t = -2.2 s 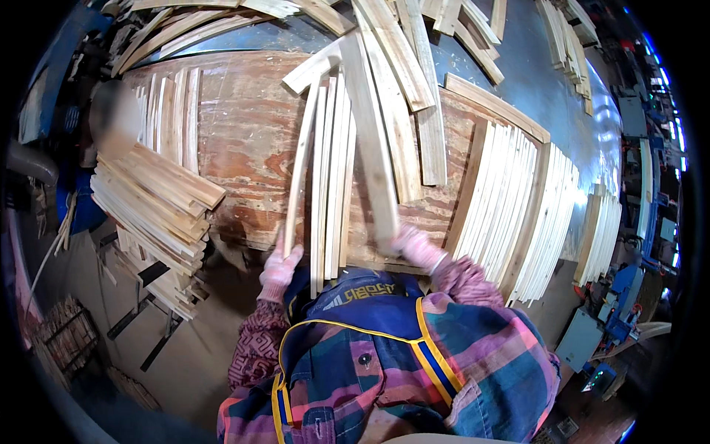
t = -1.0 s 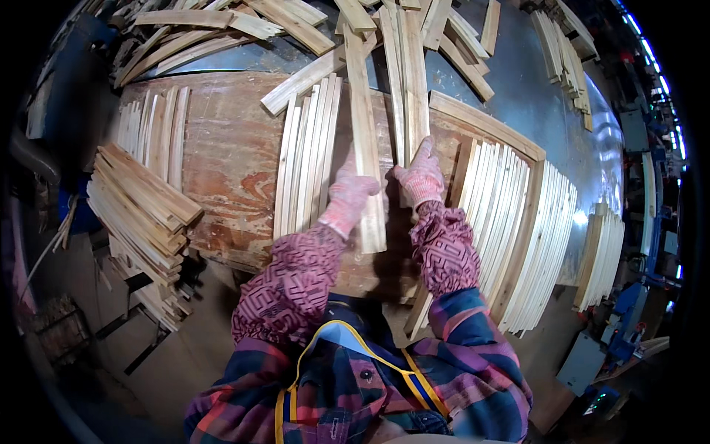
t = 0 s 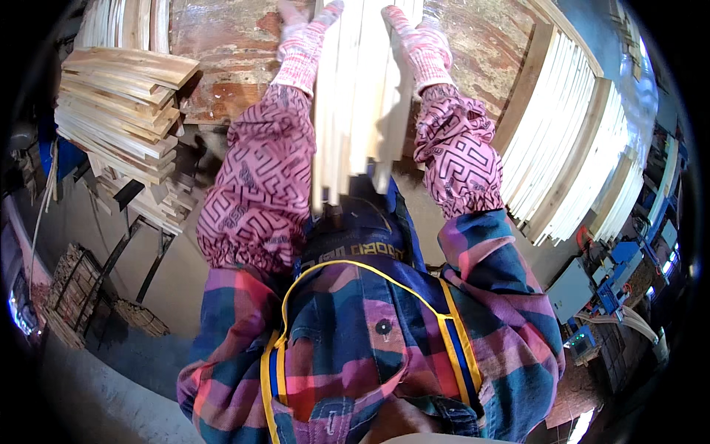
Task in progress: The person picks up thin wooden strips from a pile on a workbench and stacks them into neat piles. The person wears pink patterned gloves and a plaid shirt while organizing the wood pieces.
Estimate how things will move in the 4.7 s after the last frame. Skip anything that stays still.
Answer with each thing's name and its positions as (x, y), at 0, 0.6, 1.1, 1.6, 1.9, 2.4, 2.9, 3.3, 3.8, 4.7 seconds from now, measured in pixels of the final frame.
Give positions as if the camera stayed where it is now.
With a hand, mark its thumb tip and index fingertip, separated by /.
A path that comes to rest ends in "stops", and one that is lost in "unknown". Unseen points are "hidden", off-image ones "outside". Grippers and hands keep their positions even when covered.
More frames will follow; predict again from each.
bundle of wooden strips: (361, 78) hidden (450, 148) (417, 99) (419, 69) (563, 140) (569, 133) (567, 126) (581, 113) (581, 113)

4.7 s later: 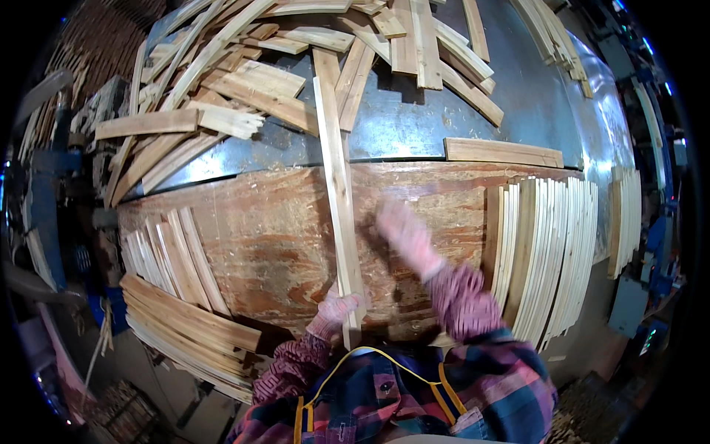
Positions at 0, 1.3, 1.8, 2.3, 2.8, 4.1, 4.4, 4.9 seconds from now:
bundle of wooden strips: (336, 205) (367, 198) (345, 211) (368, 191) (374, 173) stops
pair of wooden strips: (405, 39) (421, 36) (404, 215) (406, 179) hidden hidden hidden hidden
wooden strip: (426, 39) (426, 39) (426, 39) (464, 42) (434, 98) hidden hidden hidden
wooden strip: (505, 152) (505, 152) (505, 152) (505, 152) (505, 152) (510, 153) (486, 147) (298, 181)
curved wooden strip: hidden hidden hidden hidden hidden (480, 55) (480, 55) (427, 55)
left hand: (354, 299)/(358, 279) (376, 292)/(344, 258) (369, 283)/(336, 257) (401, 258)/(373, 218) (426, 139)/(424, 141) (467, 164)/(465, 134) (431, 139)/(428, 136) (296, 295)/(280, 279)
right hand: (368, 226)/(373, 210) (407, 87)/(423, 62) (396, 300)/(398, 283) (447, 98)/(472, 82) (461, 94)/(485, 70) (398, 311)/(398, 292) (522, 132)/(520, 110) (453, 98)/(462, 78)

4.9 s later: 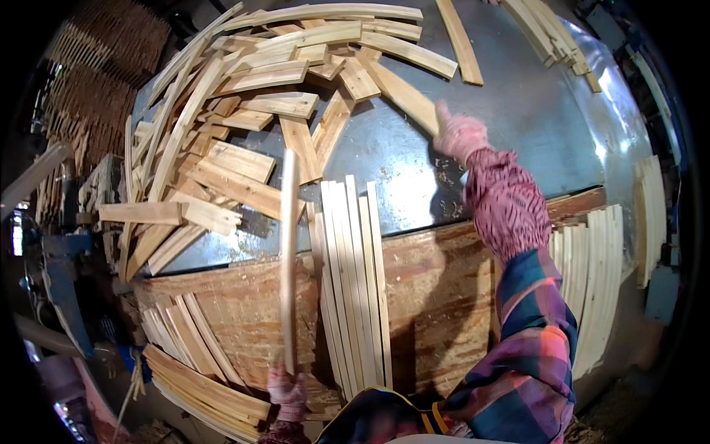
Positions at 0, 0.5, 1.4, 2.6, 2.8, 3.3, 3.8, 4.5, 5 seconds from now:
bundle of wooden strips: (353, 283) (369, 301) (385, 365) (495, 376) (579, 357) (606, 306) (598, 341) stops
wooden strip: (290, 261) (324, 332) hidden hidden hidden hidden hidden hidden hidden
curved wooden strip: (402, 94) (405, 297) hidden hidden hidden hidden hidden hidden hidden
wooden strip: (141, 212) (141, 212) (141, 212) (141, 212) (141, 212) (141, 212) (141, 212) (167, 209) (220, 282)
pale wooden strips with jagged ends: (207, 214) (207, 214) (207, 214) (207, 214) (207, 214) (207, 214) (207, 214) (207, 214) (193, 210)
left hand: (302, 369)/(286, 355) (358, 372)/(326, 346) (356, 380)/(351, 359) (475, 400)/(452, 364) (564, 382)/(539, 336) (593, 358)/(578, 354) (326, 280)/(313, 258) (187, 206)/(175, 225) (291, 328)/(289, 309)
right hand: (440, 142)/(447, 112) (408, 358)/(413, 339) (420, 366)/(409, 345) (505, 386)/(524, 358) (586, 357)/(593, 340) (610, 304)/(605, 303) (491, 203)/(500, 172) (252, 194)/(250, 150) (234, 229)/(223, 198)

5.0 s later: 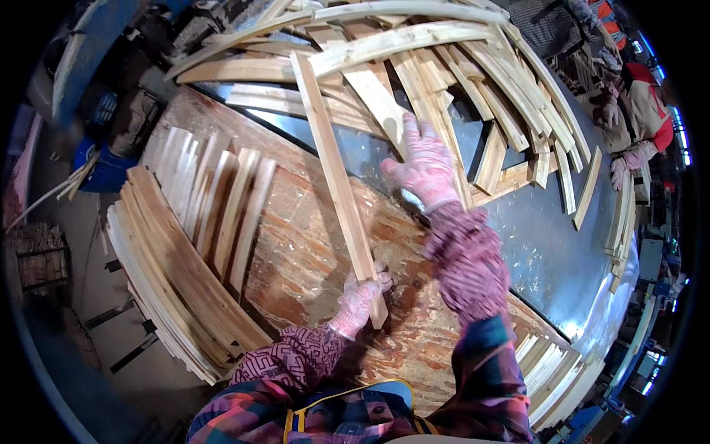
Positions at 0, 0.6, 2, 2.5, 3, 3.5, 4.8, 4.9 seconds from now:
bundle of wooden strips: hidden hidden hidden (350, 313) (353, 293) (352, 257) (317, 266) (319, 279)
wooden strip: (336, 183) (329, 238) (353, 285) (339, 316) hidden hidden hidden hidden
pale wooden strips with jagged ends: (377, 100) (441, 250) (438, 280) (407, 305) (415, 278) (362, 255) hidden hidden
pair of wooden strips: hidden hidden hidden hidden hidden (337, 129) (398, 263) (398, 272)
left hand: (377, 282)/(376, 261) (347, 317)/(346, 303) (341, 357)/(345, 337) (342, 375)/(349, 354) (340, 364)/(341, 340) (354, 334)/(317, 293) (328, 314)/(292, 277) (327, 320)/(292, 286)
right hand: (402, 157)/(418, 126) (440, 338)/(437, 322) (411, 374)/(445, 353) (404, 288)/(433, 269) (371, 322)/(391, 302) (375, 259)/(394, 229) (427, 351)/(443, 323) (427, 348)/(453, 322)

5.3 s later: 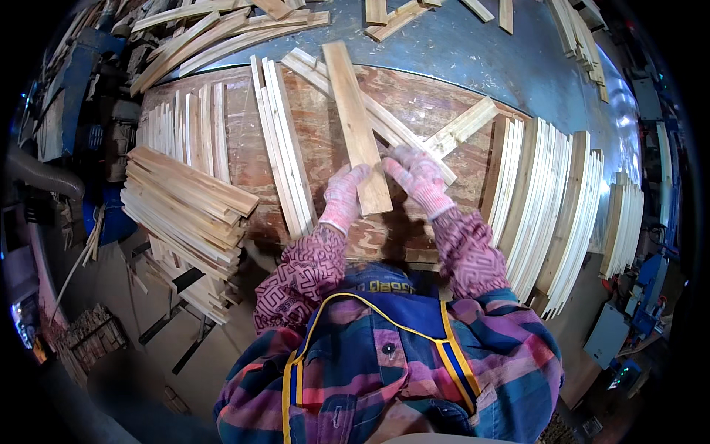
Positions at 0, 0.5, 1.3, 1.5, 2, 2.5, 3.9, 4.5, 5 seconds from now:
bundle of wooden strips: (283, 150) (294, 145) (300, 117) (299, 107) (301, 118) (304, 144) (315, 112) (307, 122) (300, 137)
wooden strip: (453, 133) (453, 133) (327, 124) hidden hidden hidden hidden hidden hidden
wooden strip: (355, 124) (298, 128) hidden hidden hidden hidden hidden hidden hidden
pair of wooden strips: (377, 117) (319, 134) hidden hidden hidden hidden hidden hidden hidden
pair of curved wooden strips: hidden hidden (250, 34) (245, 37) (329, 36) (377, 117) hidden hidden hidden
curved wooden strip: hidden hidden hidden hidden hidden hidden (217, 42) (411, 59) (373, 126)
left hand: (360, 164)/(361, 161) (329, 198)/(292, 174) (348, 184)/(312, 159) (353, 192)/(317, 168) (346, 189)/(310, 163) (376, 171)/(368, 168) (325, 206)/(311, 194) (372, 176)/(342, 147) (336, 164)/(327, 161)
right hand: (385, 167)/(392, 152) (329, 192)/(336, 172) (320, 75)/(327, 59) (309, 37)/(303, 11) (400, 87)/(406, 58) (404, 178)/(406, 183) (252, 49)/(245, 24) (449, 84)/(442, 96) (375, 199)/(394, 196)

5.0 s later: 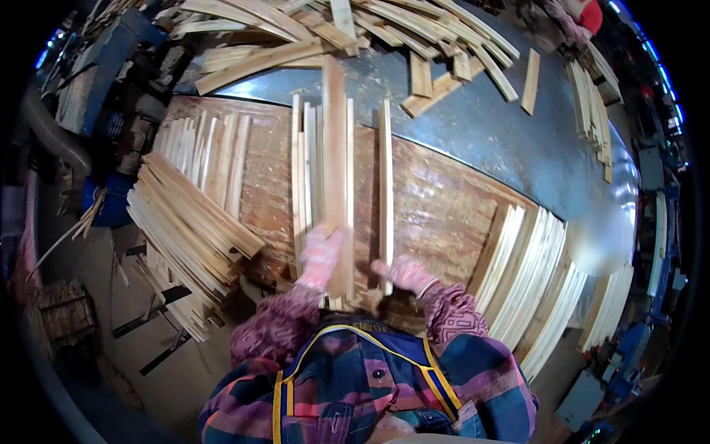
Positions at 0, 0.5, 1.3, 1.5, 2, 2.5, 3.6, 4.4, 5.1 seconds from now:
bundle of wooden strips: (316, 194) (338, 197) (338, 188) (337, 191) (338, 206) (356, 247) (391, 264) (393, 256) (381, 243)
curved wooden strip: (386, 194) (366, 195) hidden hidden hidden hidden hidden hidden hidden
curved wooden strip: (261, 64) (287, 86) (385, 202) hidden hidden hidden hidden hidden hidden
curved wooden strip: hidden (271, 48) (267, 50) (305, 60) (373, 207) hidden hidden hidden hidden
wooden strip: hidden hidden hidden hidden hidden hidden (425, 271) (427, 269) (428, 255)
left hand: (346, 228)/(337, 222) (316, 259)/(299, 244) (318, 260)/(299, 244) (317, 256)/(299, 239) (289, 181)/(284, 178) (337, 201)/(317, 192) (354, 269)/(349, 245) (349, 306)/(344, 277) (350, 307)/(347, 279)
right hand: (374, 265)/(392, 262) (340, 80)/(341, 54) (325, 77)/(325, 45) (367, 79)/(370, 63) (381, 244)/(377, 225) (379, 194)/(403, 199) (413, 315)/(424, 293) (376, 329)/(372, 322) (398, 320)/(419, 313)

